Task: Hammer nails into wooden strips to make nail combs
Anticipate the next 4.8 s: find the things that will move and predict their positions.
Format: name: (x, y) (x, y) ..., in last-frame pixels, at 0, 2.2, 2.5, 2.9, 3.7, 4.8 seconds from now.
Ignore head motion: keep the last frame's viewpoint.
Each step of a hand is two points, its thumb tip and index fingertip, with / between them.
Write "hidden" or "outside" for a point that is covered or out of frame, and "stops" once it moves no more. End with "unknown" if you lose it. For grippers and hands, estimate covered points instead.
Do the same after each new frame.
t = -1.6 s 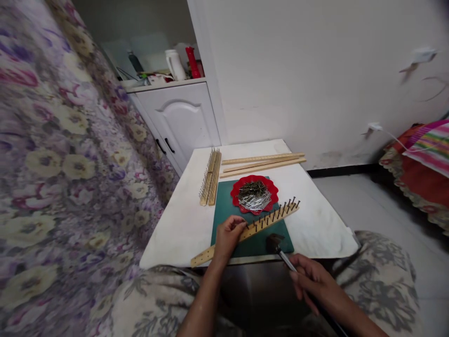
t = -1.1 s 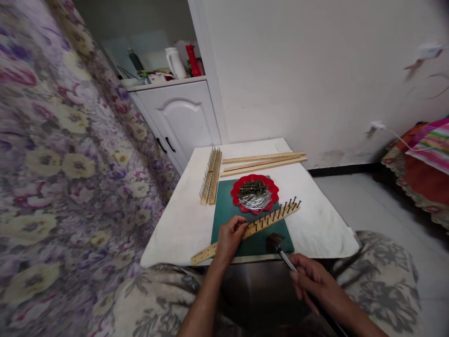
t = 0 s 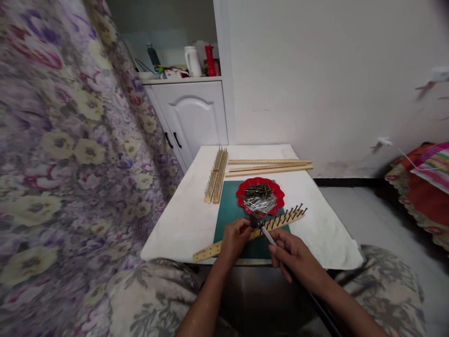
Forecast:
claw hammer: (274, 245) (307, 264) (308, 268) (305, 268) (299, 254) (295, 260)
dark nail: (253, 227) (268, 224) hidden hidden hidden hidden
dark nail: hidden hidden (247, 216) (261, 224) stops
left hand: (251, 227)/(253, 229) (252, 193)/(255, 194) (250, 215)/(251, 215) (262, 226)/(263, 227) stops
right hand: (268, 244)/(270, 247) (314, 274)/(297, 271) (310, 273)/(299, 269) (305, 275)/(299, 273) (299, 259)/(290, 254) (294, 263)/(290, 264)

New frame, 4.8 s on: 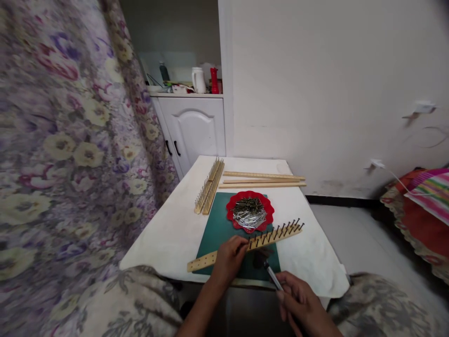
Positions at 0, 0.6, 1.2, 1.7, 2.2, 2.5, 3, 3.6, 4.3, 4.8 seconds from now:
claw hammer: (277, 284) (278, 283) (279, 283) (282, 285) (282, 285) (281, 285) (279, 288) (261, 259) (274, 283) (272, 282)
dark nail: hidden hidden hidden (233, 242) (237, 245) (240, 243) (244, 242) (245, 240) (244, 244) (244, 244)
left hand: (247, 245)/(250, 248) (240, 209)/(242, 210) (241, 207)/(243, 208) (234, 242)/(238, 243) (236, 247)/(240, 251) (239, 245)/(244, 248) (245, 243)/(243, 247) (244, 243)/(242, 250) (235, 239)/(237, 236) (242, 208)/(244, 207)

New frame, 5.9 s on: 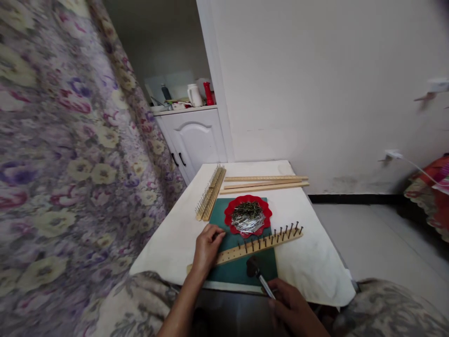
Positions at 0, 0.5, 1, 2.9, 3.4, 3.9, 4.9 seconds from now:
dark nail: (222, 233) (236, 258) (239, 252) (233, 250) (239, 250) (239, 250) hidden
left hand: (224, 233)/(225, 236) (233, 259)/(236, 262) (235, 256)/(239, 258) (228, 247)/(230, 249) (233, 213)/(236, 213) (233, 214)/(236, 215) (224, 256)/(229, 260)

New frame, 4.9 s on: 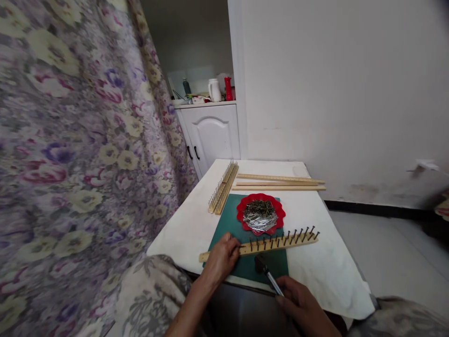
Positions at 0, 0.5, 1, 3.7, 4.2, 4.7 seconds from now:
dark nail: (240, 246) (244, 244) (247, 244) (252, 243) (252, 243) hidden
left hand: (236, 248)/(240, 253) (241, 245)/(244, 247) (246, 243)/(245, 248) (253, 202)/(256, 202) (250, 201)/(252, 204) (243, 206)/(246, 208)

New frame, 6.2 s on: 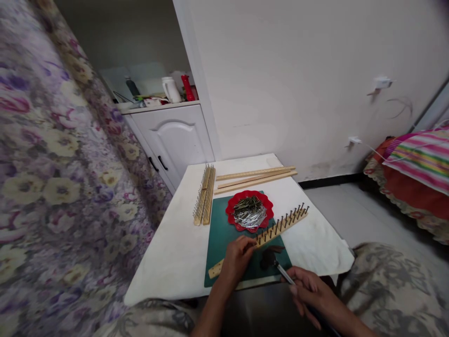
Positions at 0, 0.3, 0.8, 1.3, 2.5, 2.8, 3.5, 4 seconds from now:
claw hammer: (287, 276) (288, 277) (275, 259) (281, 267) (282, 273) (282, 274) stops
left hand: (254, 247)/(258, 246) (256, 246)/(259, 248) (254, 246)/(255, 253) (253, 247)/(256, 251) (233, 204)/(235, 206) (232, 208)/(234, 208) (236, 243)/(238, 246) (241, 244)/(245, 246)
right hand: (288, 285)/(285, 287) (287, 285)/(285, 285) (272, 266)/(269, 267) (278, 276)/(276, 277) unknown

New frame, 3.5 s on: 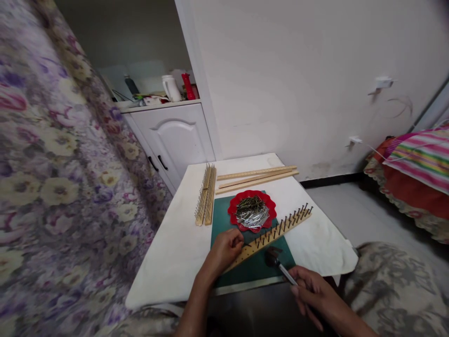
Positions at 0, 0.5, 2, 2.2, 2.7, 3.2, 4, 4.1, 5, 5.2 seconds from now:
claw hammer: (290, 278) (289, 277) (273, 259) (286, 279) (287, 279) (288, 279) stops
drilled wooden strip with dark nails: (264, 242) (264, 242) (264, 242) (264, 242) (264, 242) (264, 242) (264, 242) (264, 242) (259, 248) (257, 249)
left hand: (240, 244)/(241, 246) (244, 244)/(249, 246) (250, 247)/(254, 251) (247, 247)/(249, 246) (240, 213)/(244, 212) (242, 207)/(244, 209) (247, 253)/(249, 255) (247, 253)/(249, 255) (254, 253)/(254, 255) (256, 254)/(255, 259)
right hand: (288, 284)/(289, 289) (288, 285)/(289, 288) (271, 266)/(269, 266) (284, 288)/(287, 292) (290, 290)/(289, 293) unknown

